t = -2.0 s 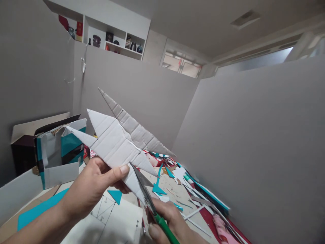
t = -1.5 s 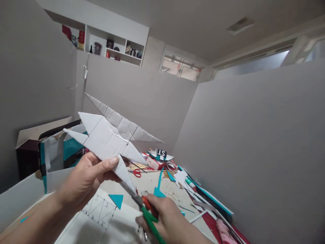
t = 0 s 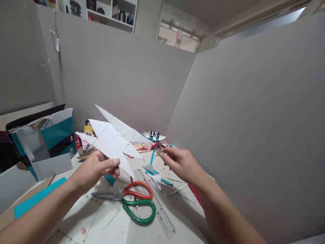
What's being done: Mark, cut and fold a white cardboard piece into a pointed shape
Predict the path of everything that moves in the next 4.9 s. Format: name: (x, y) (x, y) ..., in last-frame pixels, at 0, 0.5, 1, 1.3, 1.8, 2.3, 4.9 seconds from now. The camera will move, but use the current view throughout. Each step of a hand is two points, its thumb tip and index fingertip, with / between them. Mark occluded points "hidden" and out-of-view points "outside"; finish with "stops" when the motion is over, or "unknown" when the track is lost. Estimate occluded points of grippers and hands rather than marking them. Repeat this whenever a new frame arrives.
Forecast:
white spiked cardboard cutout: (113, 141) (127, 157) (131, 163) (134, 173) (129, 178) (130, 181) (127, 185)
left hand: (123, 160)/(121, 166) (130, 172)/(132, 171) (129, 173)/(133, 169) (133, 176)/(137, 178) (130, 171)/(135, 167) (131, 166)/(134, 166) (126, 161)/(132, 161)

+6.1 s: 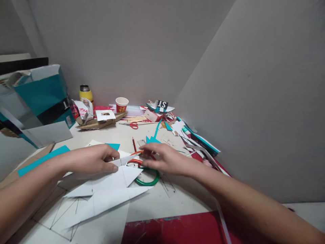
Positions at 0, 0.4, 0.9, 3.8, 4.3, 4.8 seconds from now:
white spiked cardboard cutout: (109, 188) (105, 195) (117, 190) (115, 187) (113, 188) (114, 185)
large scissors with green and orange handles: (141, 169) (143, 160) (154, 155) stops
left hand: (119, 170)/(112, 170) (114, 174)/(110, 182) (119, 167)/(124, 161) unknown
right hand: (142, 163)/(136, 152) (154, 164)/(143, 158) (134, 199)/(133, 203) (133, 206)/(127, 204) (132, 207)/(129, 205) (130, 190)/(130, 191)

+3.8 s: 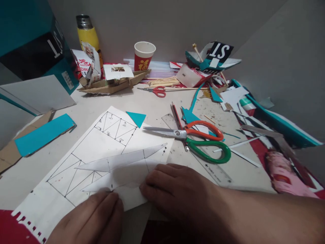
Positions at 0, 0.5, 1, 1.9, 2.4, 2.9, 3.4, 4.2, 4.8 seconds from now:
white spiked cardboard cutout: (127, 173) (125, 173) (127, 171) (128, 176) (125, 191) (125, 188) (124, 183) (127, 186) (126, 186)
right hand: (152, 203)/(144, 198) (150, 203)/(147, 200) (148, 180)/(148, 181) (151, 177)/(148, 178) (147, 207)/(149, 215) (140, 218)/(132, 213) (145, 208)/(140, 216) (150, 200)/(150, 205) (155, 182)/(152, 171)

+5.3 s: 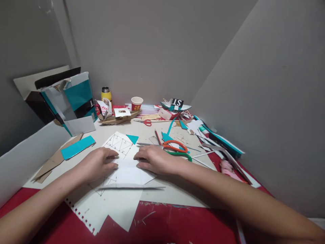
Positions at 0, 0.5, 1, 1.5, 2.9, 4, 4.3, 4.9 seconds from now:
white spiked cardboard cutout: (128, 176) (129, 178) (129, 181) (131, 182) (135, 166) (127, 173) (126, 172) (126, 176)
left hand: (116, 164)/(118, 157) (116, 165)/(116, 169) (116, 168)/(116, 176) (123, 191)/(127, 183) (106, 150)/(96, 135) (121, 160)/(128, 144) (124, 147)/(126, 145) (126, 148)/(127, 152)

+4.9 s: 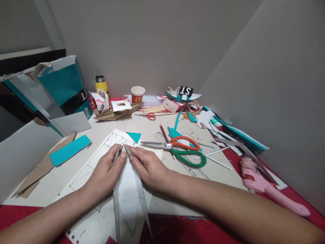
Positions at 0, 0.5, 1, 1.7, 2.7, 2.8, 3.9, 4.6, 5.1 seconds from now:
white spiked cardboard cutout: (128, 188) (130, 189) (129, 190) (129, 192) (132, 197) (132, 198) (99, 153) (94, 153) (95, 157)
left hand: (127, 152)/(129, 157) (123, 148)/(127, 157) (121, 146)/(128, 152) (122, 150)/(127, 152) (128, 151)/(129, 162) (129, 152)/(129, 162) (72, 124)/(74, 135) (62, 122)/(74, 129) (69, 123)/(80, 131)
right hand: (129, 157)/(118, 150) (129, 157)/(118, 149) (130, 159)/(120, 146) (130, 161)/(122, 144) (127, 163)/(124, 146) (127, 163)/(124, 146) (115, 196)/(116, 162) (118, 182)/(118, 167) (120, 170)/(119, 178)

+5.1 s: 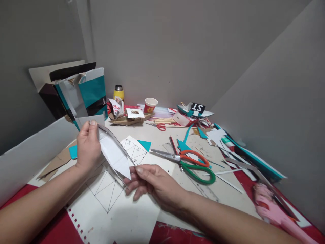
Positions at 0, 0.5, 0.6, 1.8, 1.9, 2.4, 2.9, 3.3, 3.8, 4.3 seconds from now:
white spiked cardboard cutout: (113, 153) (116, 154) (116, 153) (132, 179) (138, 186) (141, 173) (141, 186) (142, 187) (145, 197) (143, 197)
left hand: (96, 121)/(102, 129) (98, 122)/(104, 131) (96, 122)/(101, 131) (122, 156)/(114, 111) (140, 190)/(143, 145) (143, 161)/(147, 153) (145, 166)/(147, 170) (144, 165)/(148, 168) (141, 164)/(149, 158) (138, 164)/(145, 156)
right hand: (135, 168)/(130, 177) (131, 177)/(133, 186) (130, 185)/(132, 183) (153, 178)/(166, 183) (157, 185)/(167, 191) (156, 151)/(150, 142) (145, 165)/(146, 168) (144, 164)/(145, 167) (142, 172)/(148, 176) (146, 166)/(144, 170)

